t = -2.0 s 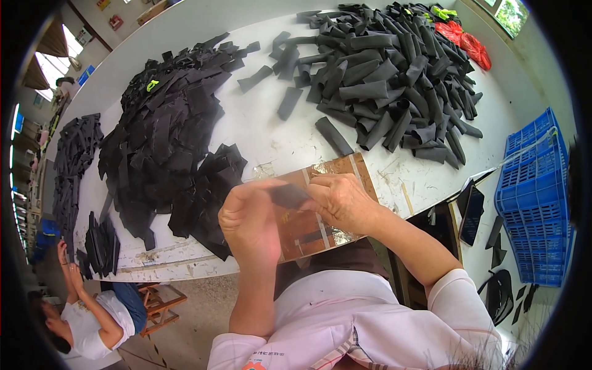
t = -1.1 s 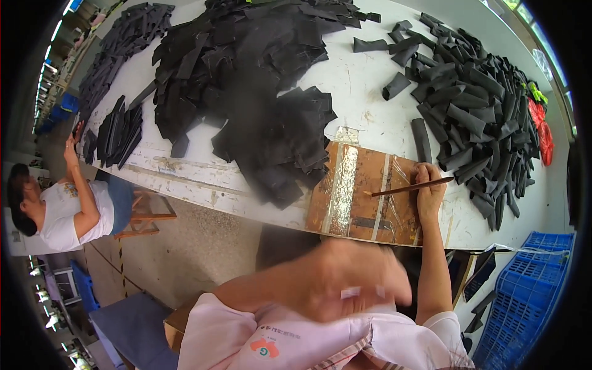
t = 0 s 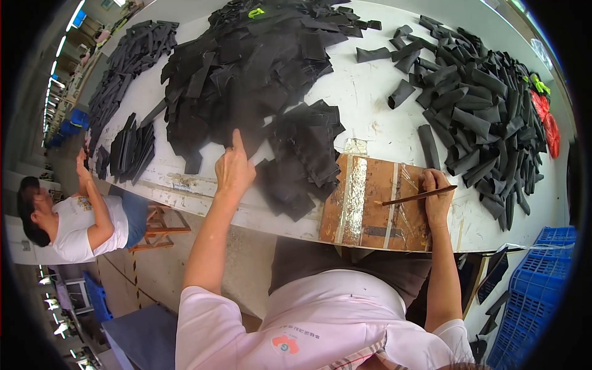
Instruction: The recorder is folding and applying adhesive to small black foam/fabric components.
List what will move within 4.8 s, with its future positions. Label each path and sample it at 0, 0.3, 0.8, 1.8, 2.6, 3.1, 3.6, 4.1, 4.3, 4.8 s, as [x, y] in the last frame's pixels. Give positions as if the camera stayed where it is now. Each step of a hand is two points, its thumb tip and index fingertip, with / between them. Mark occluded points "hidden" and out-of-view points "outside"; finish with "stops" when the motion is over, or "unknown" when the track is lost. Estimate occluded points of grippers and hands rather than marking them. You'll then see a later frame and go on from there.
black fabric sleeve: hidden hidden hidden hidden hidden hidden hidden [342, 207] [379, 254] [376, 276]
bunch of flat black fabric pieces: [248, 131] [238, 127] [235, 140] [236, 147] [248, 159] [295, 148] [304, 146] stops
left hand: [246, 162]/[235, 134] [244, 143]/[233, 133] [234, 164]/[228, 159] [315, 164]/[286, 143] [253, 148]/[249, 134] [301, 134]/[291, 129] [287, 130]/[278, 126] [315, 202]/[311, 202] [356, 249]/[350, 248] [355, 262]/[359, 248]
right hand: [429, 174]/[426, 175] [428, 174]/[425, 174] [426, 173]/[424, 173] [428, 172]/[425, 173] [427, 172]/[423, 174] [429, 172]/[425, 175] [427, 171]/[423, 172] [432, 184]/[426, 187] [402, 261]/[405, 237] [375, 273]/[379, 266]

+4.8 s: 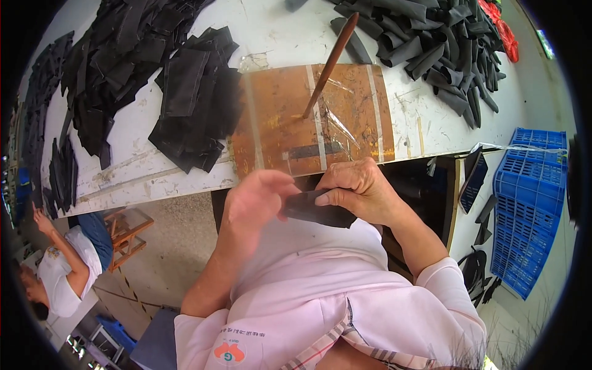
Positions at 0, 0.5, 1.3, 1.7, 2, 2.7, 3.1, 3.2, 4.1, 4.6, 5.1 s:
black fabric sleeve: [319, 209] [322, 223] [309, 168] [293, 166] [295, 164] [335, 168] [317, 38] [318, 64] [313, 76] [310, 76] [331, 79]
left hand: [277, 198]/[285, 178] [286, 214]/[291, 207] [281, 192]/[277, 187] [295, 196]/[288, 174] [281, 191]/[279, 174] [329, 158]/[318, 136] [269, 31]/[311, 2] [280, 60]/[301, 39] [299, 68]/[283, 37] [293, 81]/[289, 77] [353, 86]/[348, 79]
right hand: [319, 205]/[321, 194] [317, 222]/[319, 210] [303, 197]/[302, 185] [303, 192]/[303, 192] [307, 181]/[308, 191] [342, 149]/[360, 141] [343, 21]/[342, 61] [340, 46]/[335, 81] [320, 57]/[313, 81] [311, 105]/[323, 90] [323, 98]/[322, 92]

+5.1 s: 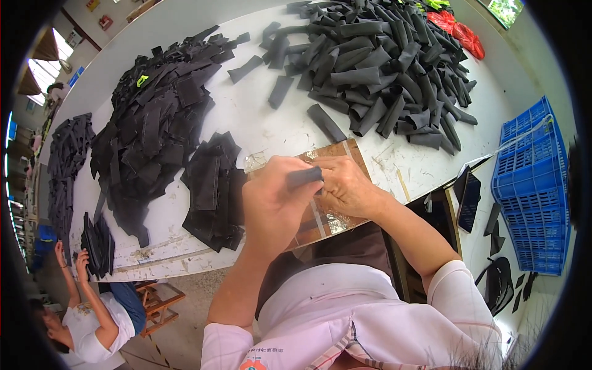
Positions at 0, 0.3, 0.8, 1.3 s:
black fabric sleeve: [303, 177] [300, 172] [280, 179] hidden
left hand: [317, 180]/[312, 176] [299, 176]/[297, 163] [244, 180]/[252, 174] [212, 200]/[201, 190]
right hand: [302, 191]/[303, 184] [300, 194]/[305, 188] [295, 201]/[305, 192] [379, 52]/[345, 79]

